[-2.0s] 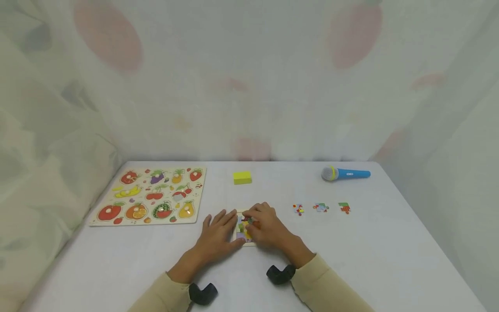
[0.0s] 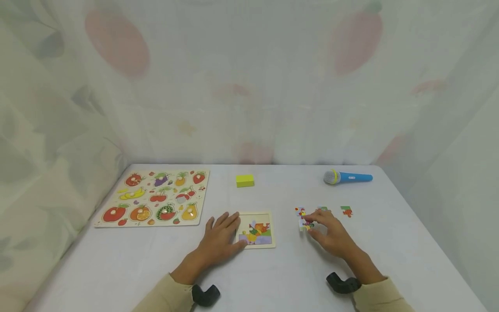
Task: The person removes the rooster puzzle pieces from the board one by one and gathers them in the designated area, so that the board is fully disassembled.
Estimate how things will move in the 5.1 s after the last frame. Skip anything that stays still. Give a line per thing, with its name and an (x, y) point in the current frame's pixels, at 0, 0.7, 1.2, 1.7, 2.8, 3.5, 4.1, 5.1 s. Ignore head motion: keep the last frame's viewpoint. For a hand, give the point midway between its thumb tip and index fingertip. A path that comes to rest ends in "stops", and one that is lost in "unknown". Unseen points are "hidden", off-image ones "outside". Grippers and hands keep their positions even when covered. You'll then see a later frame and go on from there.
right hand: (302, 226) (302, 232) (305, 215) (289, 202) (249, 214) (248, 226) (251, 224) (252, 218)

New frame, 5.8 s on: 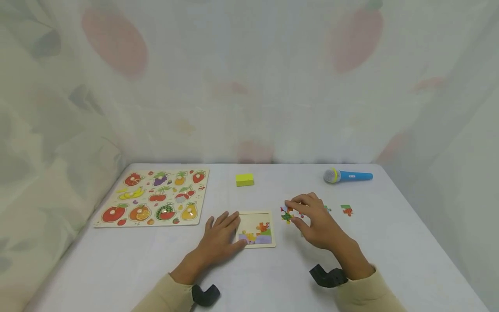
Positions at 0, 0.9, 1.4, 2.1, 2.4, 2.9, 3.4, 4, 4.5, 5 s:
jigsaw piece with green, orange and blue patches: (288, 215) (328, 219) (330, 228) stops
right hand: (283, 213) (326, 219) (328, 227) (329, 227) (328, 217) (309, 202) (275, 203) (262, 211) (257, 221) (254, 226)

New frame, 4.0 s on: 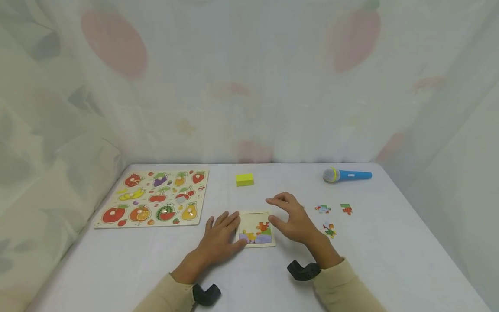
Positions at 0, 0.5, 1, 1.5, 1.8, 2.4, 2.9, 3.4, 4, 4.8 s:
orange-red jigsaw piece: (264, 227) (264, 227) (263, 226) (263, 226) (262, 226) (263, 222) (278, 213) (307, 211) (335, 214) (353, 221)
right hand: (262, 211) (257, 220) (254, 225) (254, 229) (255, 228) (256, 220) (272, 213) (302, 212) (333, 214) (351, 222)

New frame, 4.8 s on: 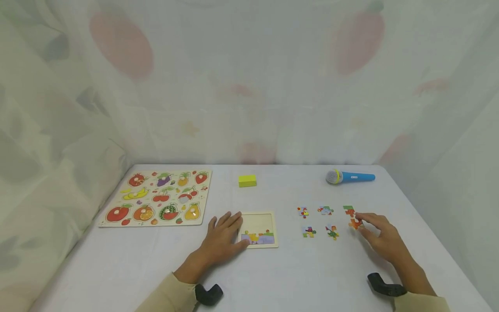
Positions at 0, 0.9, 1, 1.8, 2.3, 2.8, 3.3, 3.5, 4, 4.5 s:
right hand: (354, 224) (355, 227) (356, 226) (336, 208) (303, 206) (272, 208) (255, 215) (250, 218) (246, 225) (245, 231)

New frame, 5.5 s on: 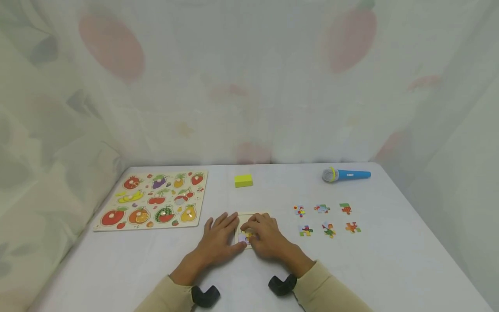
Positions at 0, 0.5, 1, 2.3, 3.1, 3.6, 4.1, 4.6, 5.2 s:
lilac corner jigsaw piece: (244, 237) (243, 238) (244, 235) (296, 237) (312, 255) stops
right hand: (240, 236) (236, 238) (238, 232) (292, 237) (309, 254) (309, 258) (309, 257) (307, 237) (286, 213)

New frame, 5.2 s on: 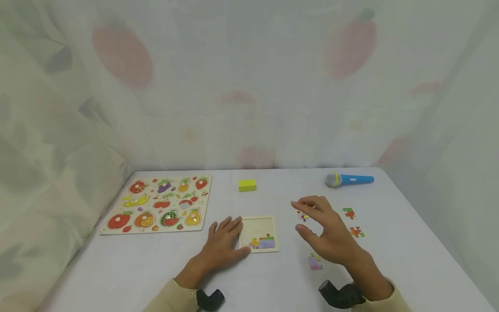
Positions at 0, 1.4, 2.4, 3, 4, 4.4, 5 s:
yellow and lilac jigsaw piece: (257, 243) (257, 243) (258, 243) (258, 243) (258, 238) (268, 234) (307, 235)
right hand: (289, 217) (254, 236) (257, 243) (254, 244) (253, 239) (263, 235) (303, 238)

